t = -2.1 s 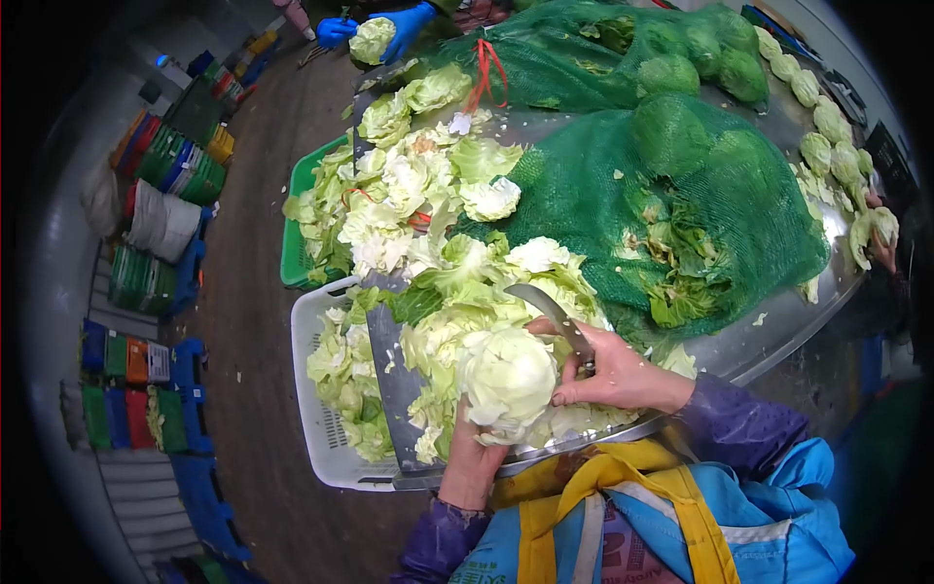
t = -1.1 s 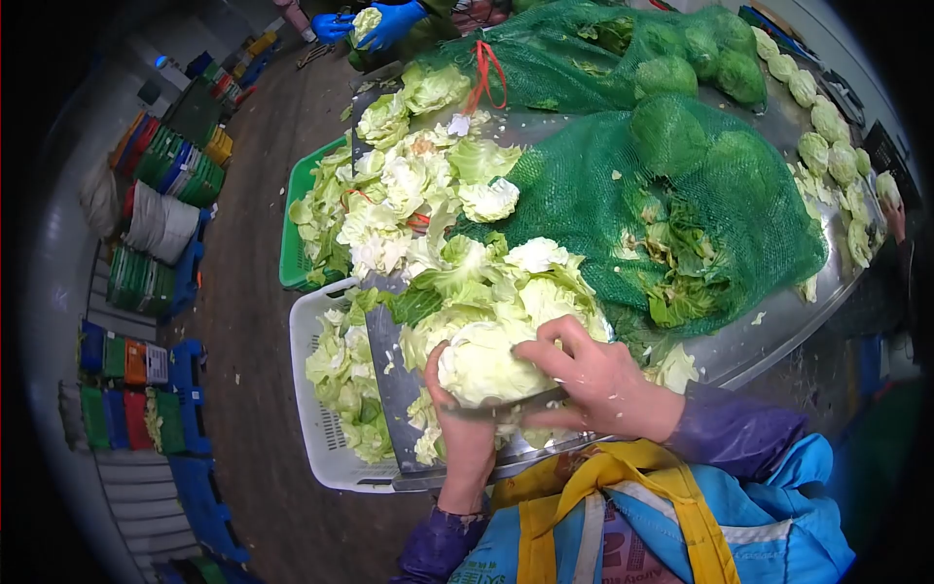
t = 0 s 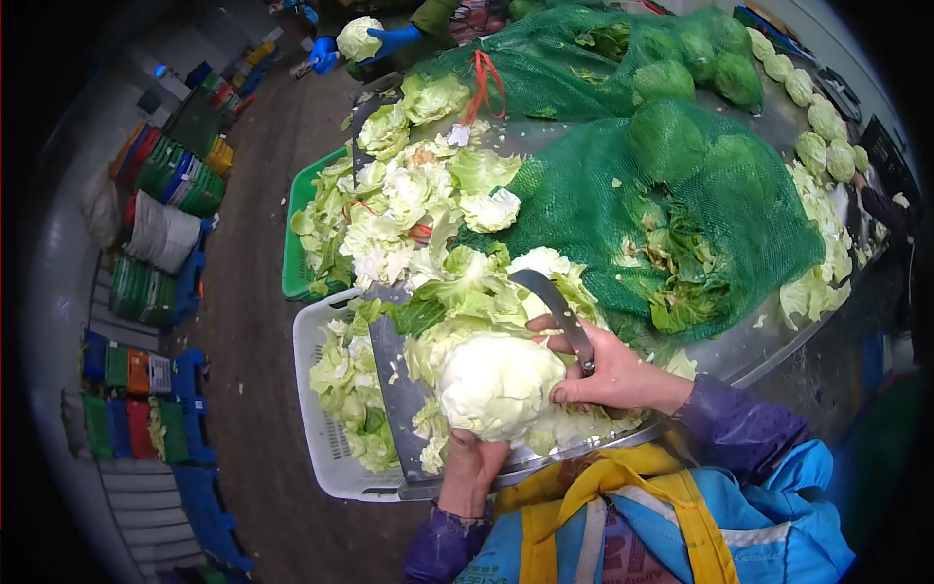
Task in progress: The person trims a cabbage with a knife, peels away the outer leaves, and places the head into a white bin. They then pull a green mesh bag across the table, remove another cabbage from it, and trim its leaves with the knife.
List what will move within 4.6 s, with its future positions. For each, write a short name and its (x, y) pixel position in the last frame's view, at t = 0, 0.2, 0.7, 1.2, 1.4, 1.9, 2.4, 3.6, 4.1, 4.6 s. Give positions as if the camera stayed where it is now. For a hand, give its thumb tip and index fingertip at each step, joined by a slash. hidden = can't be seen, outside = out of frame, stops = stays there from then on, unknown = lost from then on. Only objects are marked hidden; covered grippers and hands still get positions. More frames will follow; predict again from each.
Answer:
curved knife: (566, 317) (562, 310) (510, 365) (515, 337) (520, 292) (490, 329) (572, 203) (531, 283) hidden hidden
pale peeled cabbage: (499, 385) (487, 369) (501, 368) (510, 359) (516, 360) (503, 367) (457, 372) (466, 395) (671, 304) (843, 266)
left hand: (456, 433)/(460, 367) (489, 411)/(454, 355) (532, 384)/(465, 351) (541, 375)/(475, 344) (545, 392)/(480, 363) (515, 377)/(473, 354) (424, 402)/(427, 354) (457, 398)/(504, 359) (630, 414)/(608, 319) (591, 371)/(580, 336)
right hand: (552, 399)/(535, 322) (556, 372)/(549, 308) (538, 388)/(509, 355) (548, 349)/(507, 321) (535, 322)/(525, 298) (517, 353)/(507, 321) (573, 254)/(565, 234) (521, 338)/(520, 327) (721, 308)/(678, 285) (849, 277)/(840, 277)

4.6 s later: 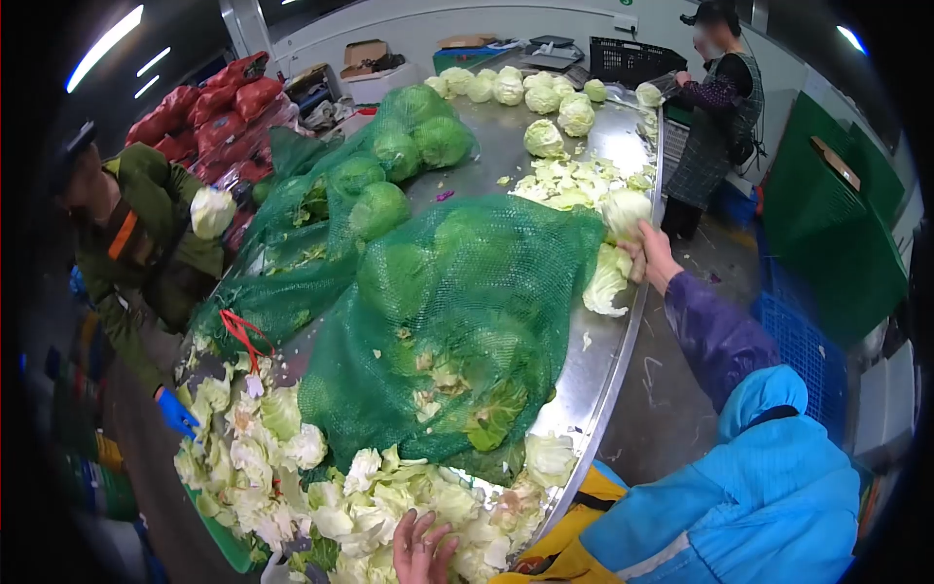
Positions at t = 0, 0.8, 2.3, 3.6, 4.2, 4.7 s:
curved knife: hidden (512, 192) hidden (472, 296) (491, 386) hidden
large green cabbage: hidden hidden (398, 361) (423, 326) (416, 454) (427, 579)
green mesh bag: (445, 328) (443, 336) (435, 377) (435, 361) (421, 387) (421, 387)
left hand: (429, 544)/(413, 516) (423, 523)/(416, 506) (397, 483)/(370, 460) (383, 321)/(381, 328) (350, 443)/(385, 424) outside
right hand: (638, 218)/(632, 224) (502, 206)/(510, 212) (554, 193)/(551, 176) (437, 286)/(443, 293) (486, 434)/(458, 387) (456, 543)/(454, 543)

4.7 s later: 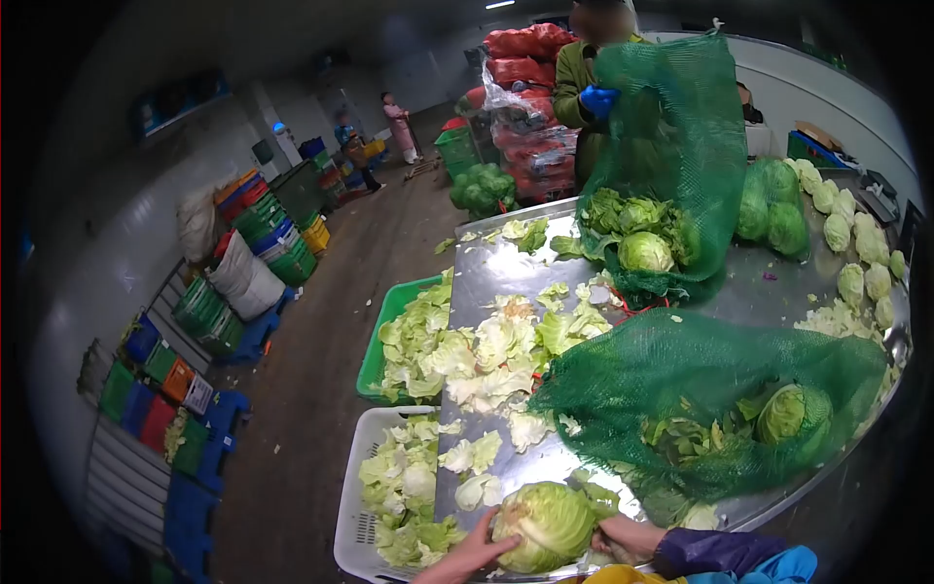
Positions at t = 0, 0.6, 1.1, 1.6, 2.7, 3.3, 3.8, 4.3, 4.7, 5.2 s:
curved knife: hidden hidden (630, 468) (626, 450) (633, 466) (612, 431) (634, 450) (624, 482) (611, 518) (619, 477)
large green cabbage: (544, 527) (574, 511) (577, 512) (573, 501) (575, 506) (601, 518) (588, 495) (573, 491) (579, 487) (600, 478)
large green cabbage leaf: hidden hidden hidden (592, 515) (589, 520) (561, 449) (535, 442) stops
left hand: (516, 529)/(509, 519) (571, 524)/(533, 486) (542, 505)/(534, 478) (561, 516)/(532, 473) (562, 525)/(536, 470) (594, 544)/(590, 481) (574, 530)/(575, 466) (572, 522)/(530, 475) (579, 509)/(535, 461) (608, 500)/(565, 452)
right hand: (587, 523)/(580, 523) (603, 525)/(622, 487) (611, 509)/(611, 483) (608, 465)/(592, 454) (605, 492)/(595, 474) (590, 431)/(580, 417) (620, 472)/(620, 458) (607, 494)/(612, 474) (619, 552)/(609, 526) (648, 486)/(648, 477)

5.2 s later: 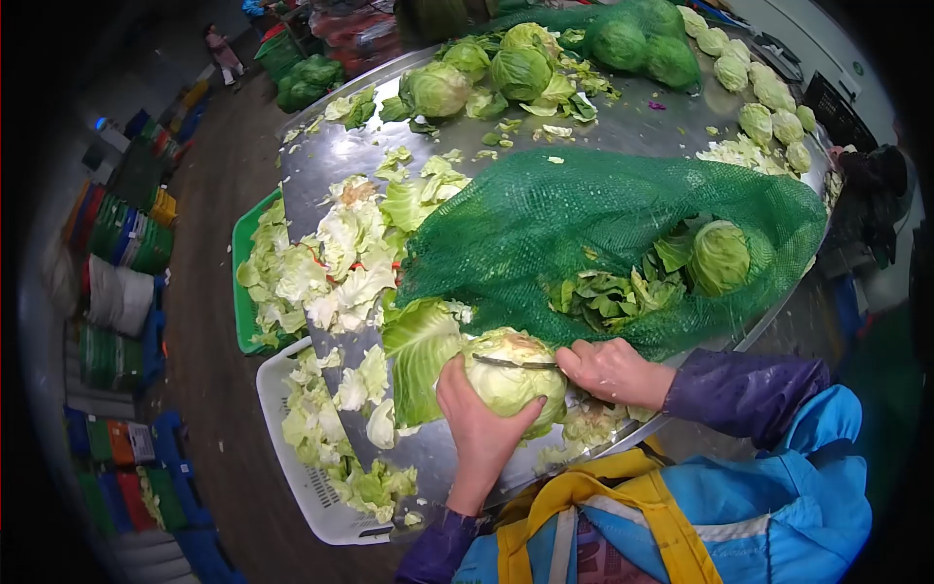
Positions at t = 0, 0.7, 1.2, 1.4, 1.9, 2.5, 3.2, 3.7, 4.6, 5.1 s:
curved knife: (537, 366) (558, 312) (510, 360) (520, 365) (507, 309) (546, 307) (491, 373) (507, 343) (474, 389) (510, 304)
large green cabbage: (512, 380) (517, 386) (513, 412) (512, 404) (503, 408) (454, 415) (473, 415) (477, 425) (492, 413) (499, 428)
green mesh bag: (613, 245) (630, 237) (650, 207) stops
left hand: (533, 400)/(458, 357) (532, 425)/(466, 373) (529, 450)/(470, 395) (527, 440)/(466, 379) (506, 447)/(460, 383) (470, 442)/(402, 412) (495, 449)/(428, 407) (491, 469)/(427, 423) (512, 428)/(439, 404) (518, 457)/(452, 425)
right hand: (577, 368)/(572, 359) (582, 318)/(579, 312) (547, 378)/(525, 358) (552, 386)/(522, 366) (513, 340)/(502, 315) (552, 332)/(554, 300) (507, 398)/(497, 366) (527, 371)/(512, 339) (517, 382)/(475, 368) (536, 315)/(539, 306)

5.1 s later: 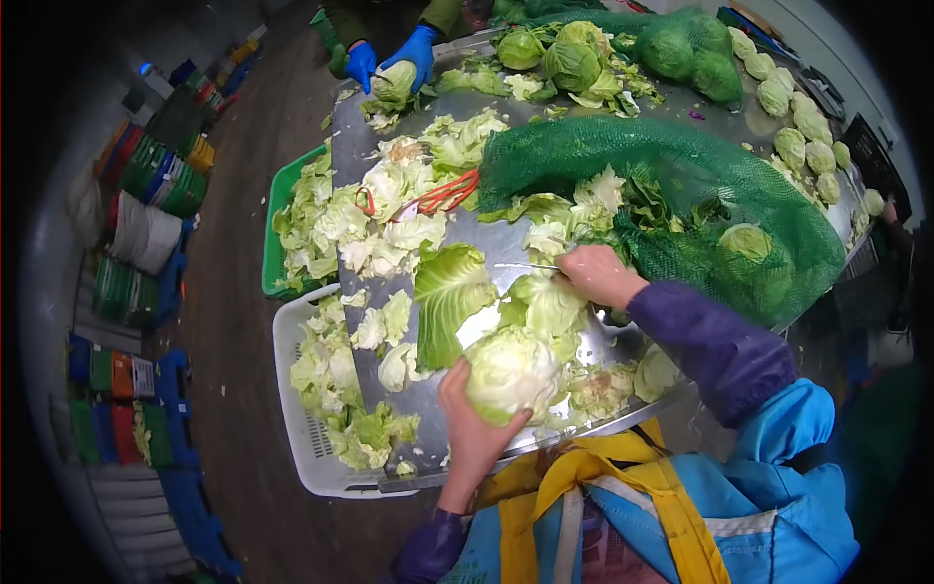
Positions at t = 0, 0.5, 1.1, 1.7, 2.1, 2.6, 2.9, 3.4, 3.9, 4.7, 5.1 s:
curved knife: (537, 266) (515, 320) (477, 348) (494, 288) (541, 331) (480, 353) (463, 341) (458, 330) (517, 261) (504, 331) (491, 339)
large green cabbage: (511, 375) (489, 373) (478, 354) (489, 354) (457, 371) (487, 370) (491, 367) (498, 367) (505, 382) (475, 376) (455, 381)
left hand: (524, 409)/(466, 364) (468, 391)/(408, 348) (492, 369)/(426, 341) (490, 373)/(446, 322) (455, 393)/(408, 371) (505, 397)/(448, 359) (503, 385)/(450, 355) (515, 391)/(460, 357) (523, 428)/(479, 385) (489, 418)/(465, 343) (469, 416)/(431, 349)
right hand: (560, 279)/(564, 271) (511, 361)/(519, 330) (538, 358)/(490, 340) (509, 303)/(504, 280) (549, 341)/(548, 316) (541, 360)/(493, 344) (527, 334)/(477, 327) (508, 311)/(458, 319) (520, 288)/(518, 256) (519, 384)/(494, 336) (508, 382)/(480, 351)

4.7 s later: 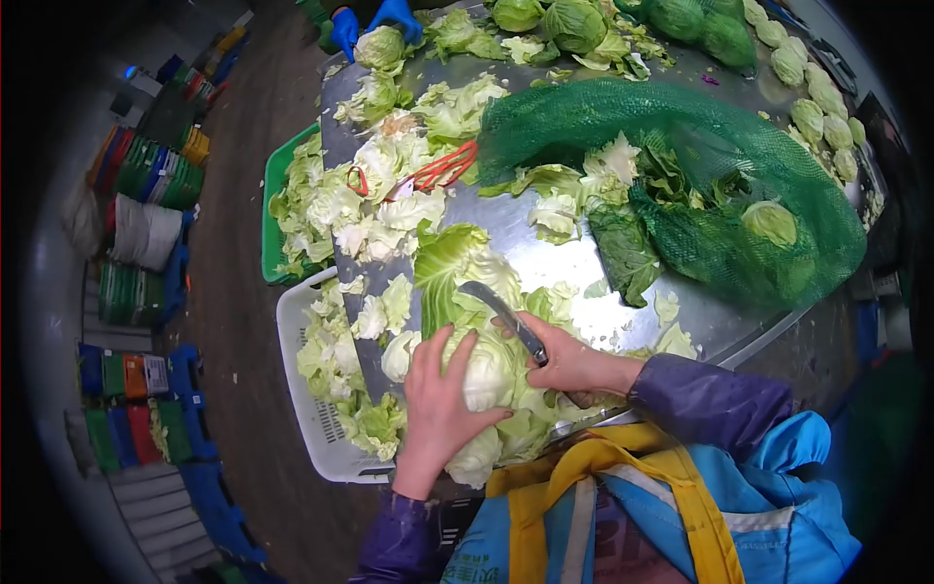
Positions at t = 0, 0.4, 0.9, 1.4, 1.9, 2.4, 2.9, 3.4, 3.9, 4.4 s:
curved knife: (511, 320) (497, 330) (493, 295) (495, 289) (496, 331) (496, 344) (554, 243) (537, 257) (516, 252) (486, 312)
large green cabbage: (480, 371) (459, 377) (467, 373) (483, 348) (476, 362) (480, 359) (471, 363) (450, 368) (449, 393) (441, 389)
left hand: (496, 413)/(467, 337) (475, 413)/(432, 344) (484, 398)/(427, 340) (505, 373)/(431, 325) (487, 378)/(420, 339) (498, 383)/(423, 341) (453, 381)/(412, 342) (403, 385)/(435, 355) (489, 423)/(480, 386) (508, 443)/(482, 398)
right hand: (527, 378)/(500, 325) (516, 375)/(485, 343) (504, 334)/(507, 313) (511, 337)/(516, 299) (529, 353)/(523, 312) (530, 375)/(525, 321) (574, 287)/(570, 244) (549, 300)/(547, 285) (504, 322)/(504, 288) (496, 398)/(468, 314)

